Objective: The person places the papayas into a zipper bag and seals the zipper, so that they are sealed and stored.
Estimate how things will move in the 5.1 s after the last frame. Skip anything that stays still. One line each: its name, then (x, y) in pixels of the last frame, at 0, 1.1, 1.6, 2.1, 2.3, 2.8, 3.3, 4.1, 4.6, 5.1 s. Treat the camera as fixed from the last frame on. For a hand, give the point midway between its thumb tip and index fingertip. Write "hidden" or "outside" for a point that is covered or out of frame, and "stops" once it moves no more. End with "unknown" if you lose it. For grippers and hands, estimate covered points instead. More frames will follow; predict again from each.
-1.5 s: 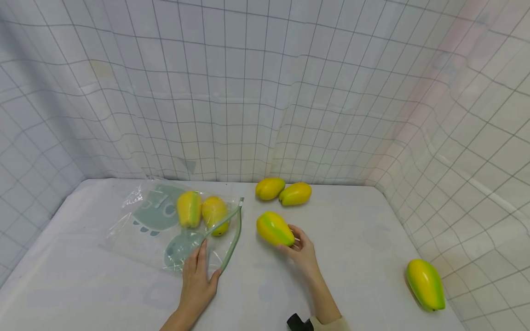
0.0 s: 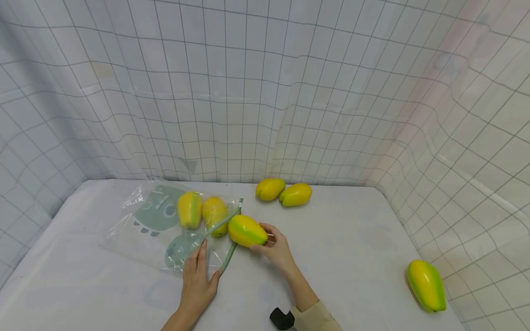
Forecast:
yellow-green papaya: (247, 231) (238, 227) (232, 225) (228, 222) (226, 221) (223, 218) (220, 217) (216, 214) stops
yellow-green papaya: (190, 210) (186, 210) (180, 207) (176, 205) (174, 204) (170, 204) (168, 203) (162, 202) stops
yellow-green papaya: (215, 216) (211, 215) (204, 213) (199, 212) (197, 211) (194, 210) (191, 209) (185, 208) stops
right hand: (247, 233) (238, 229) (232, 228) (229, 225) (228, 224) (225, 223) (225, 222) (220, 221) (218, 220) (223, 221)

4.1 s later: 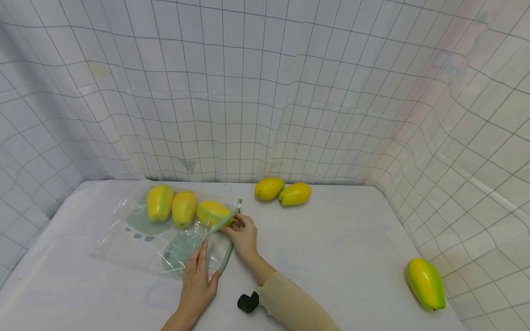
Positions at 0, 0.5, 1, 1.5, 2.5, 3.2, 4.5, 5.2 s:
right hand: (219, 221) (217, 221) (222, 222) (254, 216) (351, 235) (411, 260) (430, 294) (428, 294)

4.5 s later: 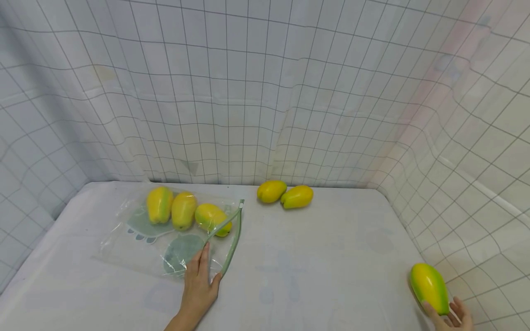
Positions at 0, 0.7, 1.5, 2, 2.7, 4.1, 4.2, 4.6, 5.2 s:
yellow-green papaya: (430, 288) (429, 288) (424, 277) (400, 258) (358, 240) (282, 228) (277, 229) (257, 234) (235, 243)
right hand: (433, 299) (431, 299) (426, 288) (401, 267) (358, 248) (283, 235) (279, 236) (260, 239) (238, 245)

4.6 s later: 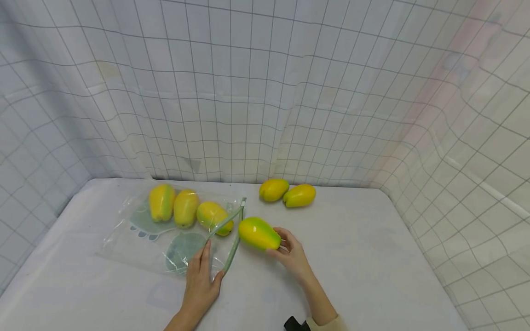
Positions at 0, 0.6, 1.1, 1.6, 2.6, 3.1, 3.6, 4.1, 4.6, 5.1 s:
yellow-green papaya: (259, 234) (237, 242) (232, 244) (228, 243) (218, 240) (211, 238) (204, 236) (198, 235) stops
right hand: (262, 238) (240, 244) (234, 245) (229, 243) (222, 240) (220, 239) (214, 239) (209, 239) (220, 231) (268, 201)

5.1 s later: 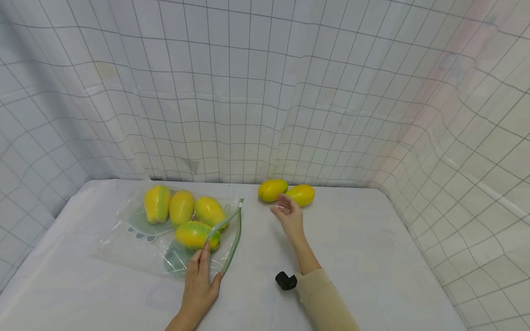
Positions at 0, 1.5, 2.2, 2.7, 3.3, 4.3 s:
yellow-green papaya: (301, 195) (299, 196) (296, 201) (294, 205) (292, 207) (285, 214)
right hand: (267, 201) (295, 191) (294, 197) (294, 201) (292, 203) (286, 211)

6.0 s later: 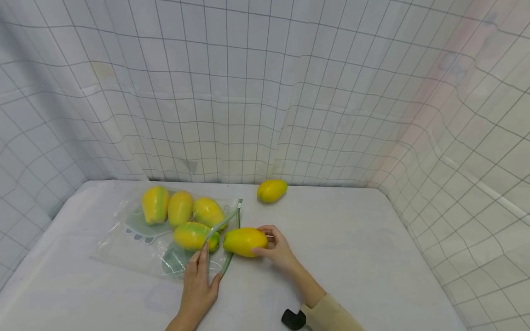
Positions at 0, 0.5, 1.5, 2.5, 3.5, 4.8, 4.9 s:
yellow-green papaya: (195, 236) (195, 236) (183, 236) (170, 235) (160, 234) stops
yellow-green papaya: (246, 242) (240, 242) (228, 241) (216, 240) (206, 238) stops
right hand: (247, 238) (240, 238) (226, 238) (216, 236) (213, 237) (251, 209) (257, 203)

